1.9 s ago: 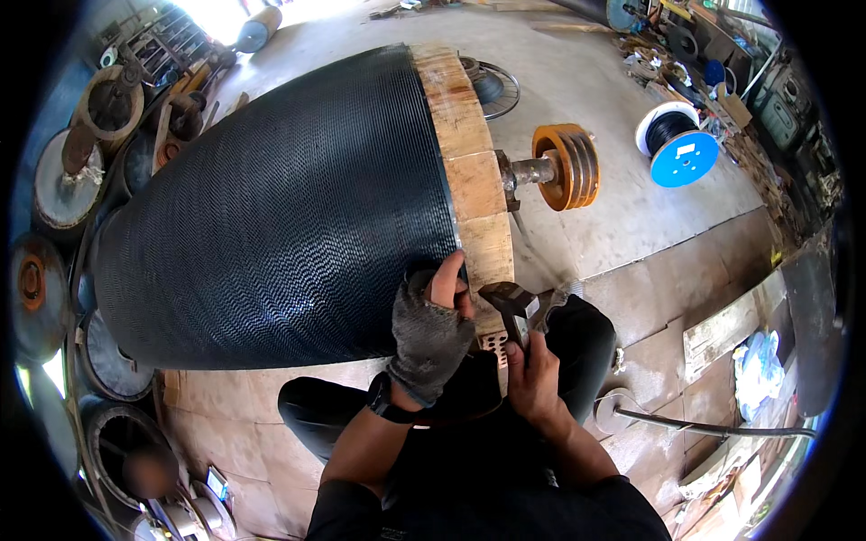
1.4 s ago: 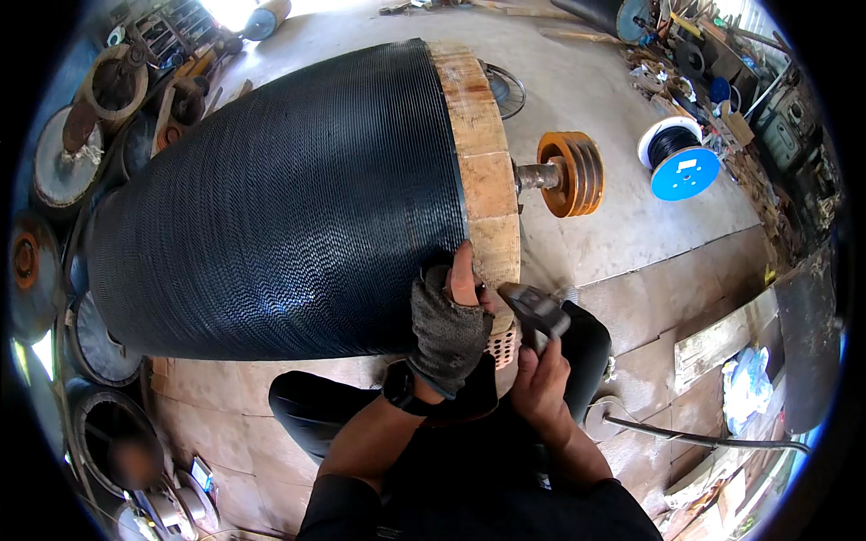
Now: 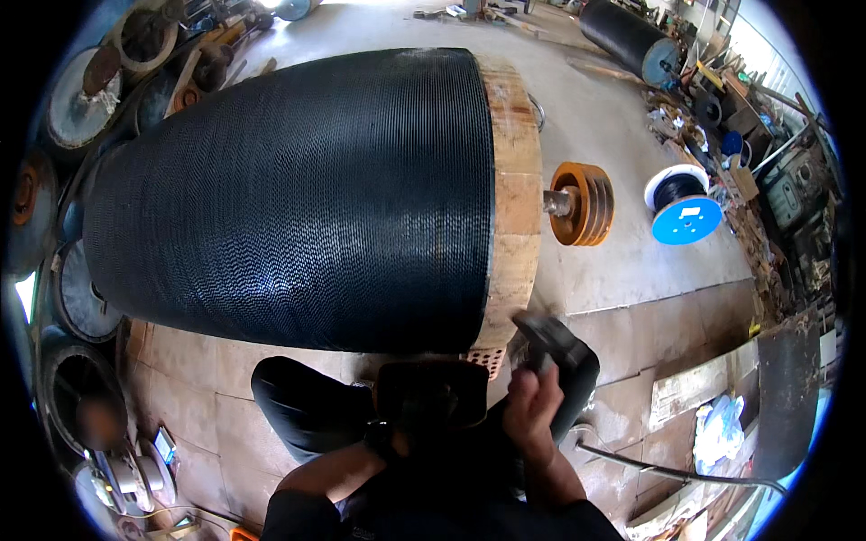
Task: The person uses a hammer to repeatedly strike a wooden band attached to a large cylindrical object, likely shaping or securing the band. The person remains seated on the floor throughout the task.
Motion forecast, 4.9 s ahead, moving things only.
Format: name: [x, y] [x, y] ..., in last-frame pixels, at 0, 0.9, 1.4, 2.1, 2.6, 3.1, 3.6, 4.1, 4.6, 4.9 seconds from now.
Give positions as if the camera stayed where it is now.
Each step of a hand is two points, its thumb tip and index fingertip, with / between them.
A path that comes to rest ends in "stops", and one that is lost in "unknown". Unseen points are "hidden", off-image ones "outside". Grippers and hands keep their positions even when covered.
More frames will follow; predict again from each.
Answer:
steel hammer: [541, 349] [518, 331] [541, 359] [533, 350] [520, 324] [527, 330] [509, 331] [504, 328] [525, 338] [545, 350]
left hand: [461, 409]/[456, 392] [429, 256]/[431, 244] [430, 250]/[448, 225] [418, 236]/[434, 213] [417, 237]/[433, 212] [419, 228]/[436, 203] [432, 273]/[455, 248] [467, 309]/[473, 271] [486, 305]/[481, 257] [474, 324]/[454, 280]
right hand: [531, 367]/[523, 375] [504, 358]/[513, 356] [521, 376]/[518, 378] [514, 374]/[519, 375] [518, 351]/[518, 352] [507, 364]/[523, 351] [501, 363]/[516, 350] [501, 360]/[512, 349] [507, 359]/[524, 346] [525, 364]/[534, 353]

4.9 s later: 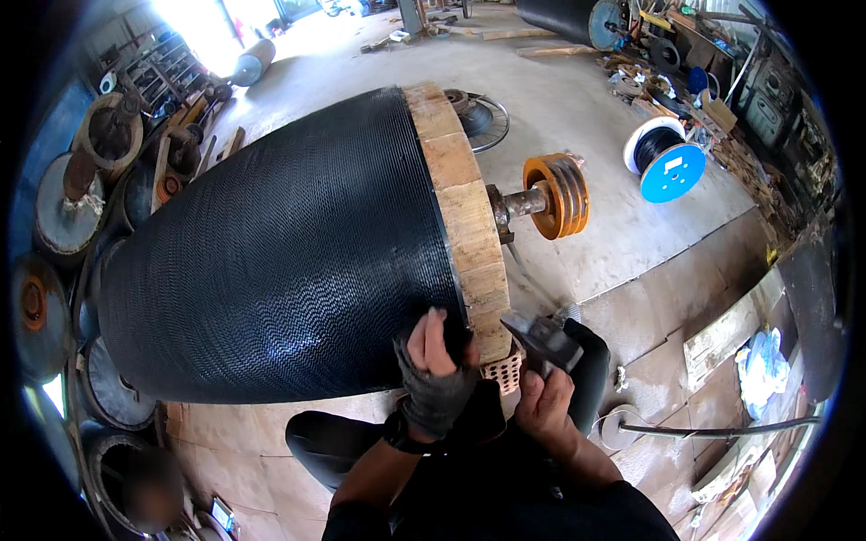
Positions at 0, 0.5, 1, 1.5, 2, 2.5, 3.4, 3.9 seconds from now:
steel hammer: [541, 350] [517, 322] [575, 352] [564, 345] [514, 327] [583, 372] [530, 323] [570, 343]
large wooden drum wrapped in black wire: [309, 252] [309, 252] [309, 252] [309, 252] [309, 252] [305, 270] stops
left hand: [466, 341]/[431, 307] [490, 421]/[489, 401] [492, 417]/[492, 415] [496, 420]/[493, 403] [485, 420]/[490, 397] [402, 275]/[402, 252] stops
right hand: [523, 368]/[531, 356] [516, 352]/[522, 350] [549, 373]/[540, 377] [514, 359]/[524, 357] [513, 358]/[518, 358] [535, 376]/[528, 380] [522, 350]/[526, 345] [527, 364]/[531, 355]

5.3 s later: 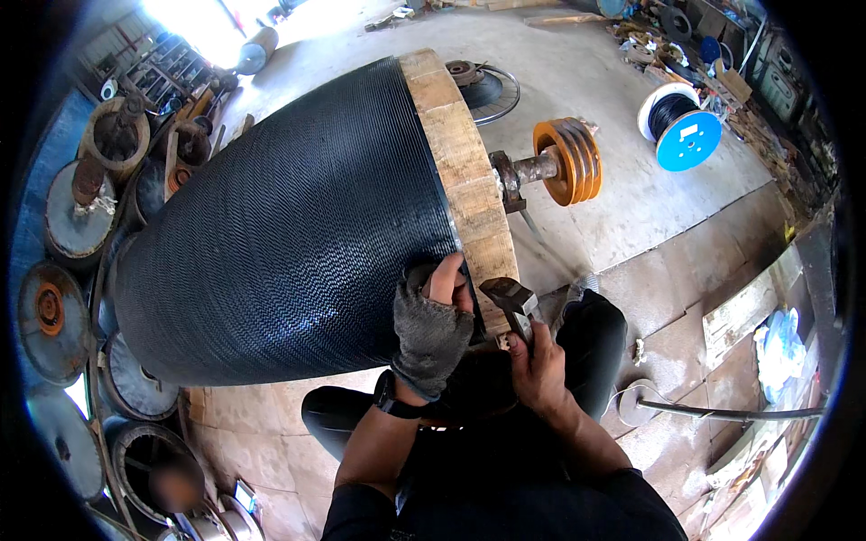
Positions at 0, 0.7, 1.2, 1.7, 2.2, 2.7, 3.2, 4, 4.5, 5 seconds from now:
steel hammer: [514, 310] [533, 306] [527, 295] [578, 335] [525, 289] [585, 328] [539, 296] [532, 299] [550, 312] [530, 309]
left hand: [464, 291]/[458, 256] [480, 281]/[457, 243] [478, 300]/[451, 257] [505, 393]/[500, 377] [512, 395]/[503, 390] [509, 392]/[495, 385] [492, 385]/[487, 386] [493, 389]/[491, 373] [397, 262]/[397, 238] [368, 231]/[370, 216]
right hand: [516, 335]/[525, 326] [521, 333]/[533, 321] [527, 328]/[533, 320] [533, 336]/[538, 332] [525, 323]/[530, 317] [545, 337]/[539, 339] [530, 325]/[538, 325] [531, 326]/[536, 330] [521, 320]/[528, 308] [520, 331]/[532, 318]

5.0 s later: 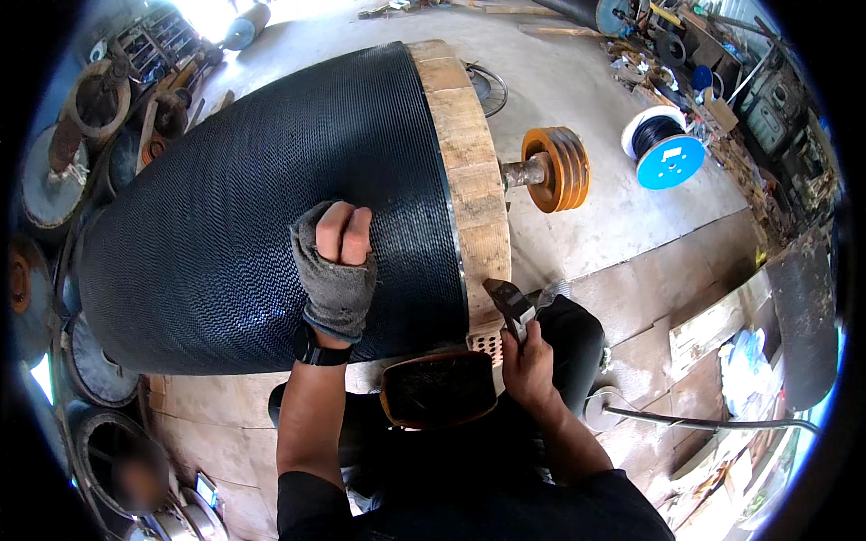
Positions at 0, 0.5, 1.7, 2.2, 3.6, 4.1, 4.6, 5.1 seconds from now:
steel hammer: [514, 312] [510, 312] [522, 310] [515, 308] [531, 312] [532, 310] [521, 315] [577, 345]
large wooden drum wrapped in black wire: [303, 216] [297, 219] [297, 219] [297, 219] [297, 219] [298, 229] [295, 234] [291, 226]
left hand: [360, 223]/[366, 207] [450, 306]/[453, 288] [471, 293]/[443, 240] [470, 350]/[445, 314] [454, 350]/[456, 339] [411, 255]/[421, 231] [410, 251]/[414, 228] [405, 244]/[413, 219]
right hand: [502, 334]/[515, 322] [509, 340]/[519, 344] [512, 339]/[523, 325] [516, 340]/[519, 325] [517, 339]/[520, 342] [522, 335]/[523, 335] [514, 344]/[522, 344] [521, 346]/[525, 348]

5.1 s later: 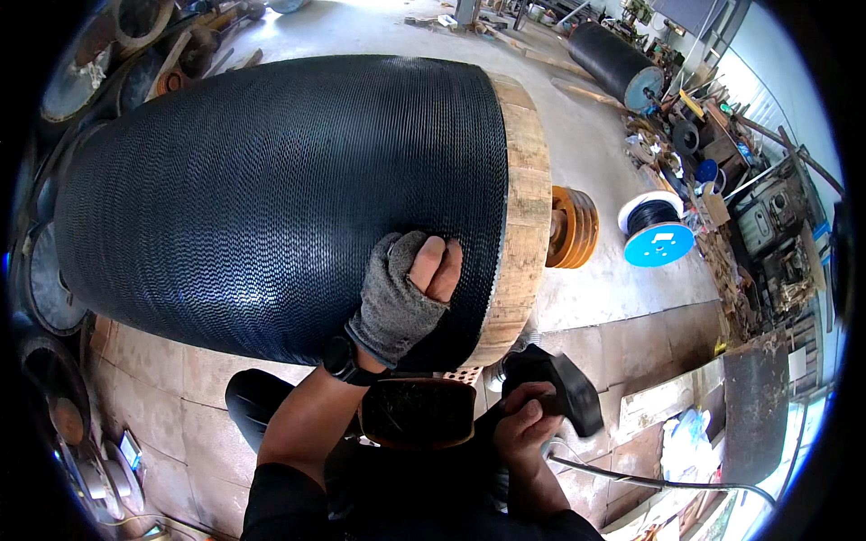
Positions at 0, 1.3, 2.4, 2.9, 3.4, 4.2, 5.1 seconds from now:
steel hammer: [566, 395] [499, 355] [511, 344] [540, 358] [514, 340] [548, 367] [562, 380]
left hand: [441, 267]/[464, 246] [466, 333]/[481, 305] [485, 325]/[480, 269] [488, 321]/[485, 270] [464, 390]/[470, 357] [456, 426]/[453, 415] [454, 427]/[455, 405]
right hand: [514, 387]/[517, 390] [495, 385]/[503, 381] [506, 374]/[519, 365] [514, 373]/[525, 369] [513, 371]/[513, 367] [528, 387]/[519, 385] [520, 383]/[518, 383]

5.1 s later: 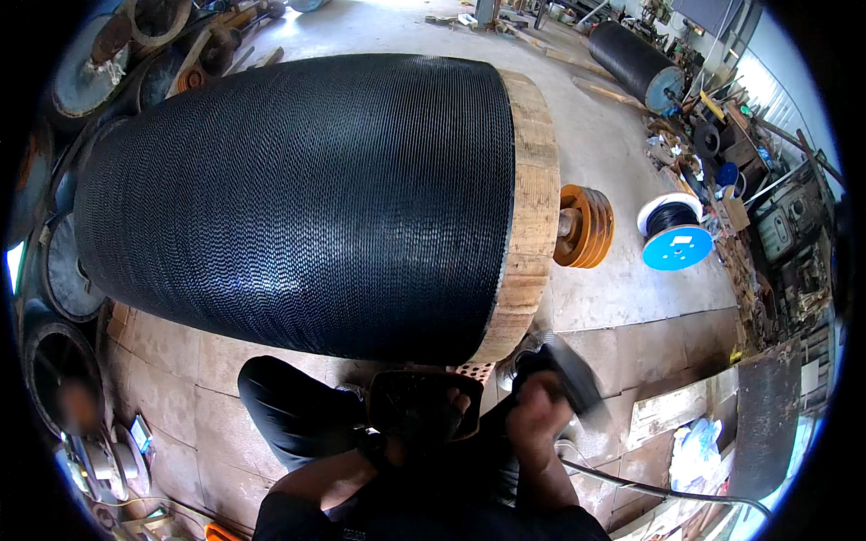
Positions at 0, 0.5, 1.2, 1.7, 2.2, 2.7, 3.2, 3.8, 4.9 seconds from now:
steel hammer: [568, 379] [518, 341] [522, 340] [551, 376] [511, 352] [502, 358] [506, 349] [518, 341] [522, 342]
left hand: [460, 422]/[463, 400] [445, 301]/[461, 282] [425, 250]/[449, 234] [426, 248]/[441, 231] [410, 228]/[428, 209] [465, 322]/[477, 311] [472, 319]/[490, 294] [489, 323]/[489, 276] [463, 417]/[467, 396]
right hand: [526, 380]/[524, 379] [515, 370]/[520, 370] [518, 371]/[523, 373] [516, 379]/[517, 377] [498, 372]/[511, 364] [492, 386]/[504, 377] [500, 379]/[509, 370] [508, 374]/[521, 363] [523, 373]/[519, 378]

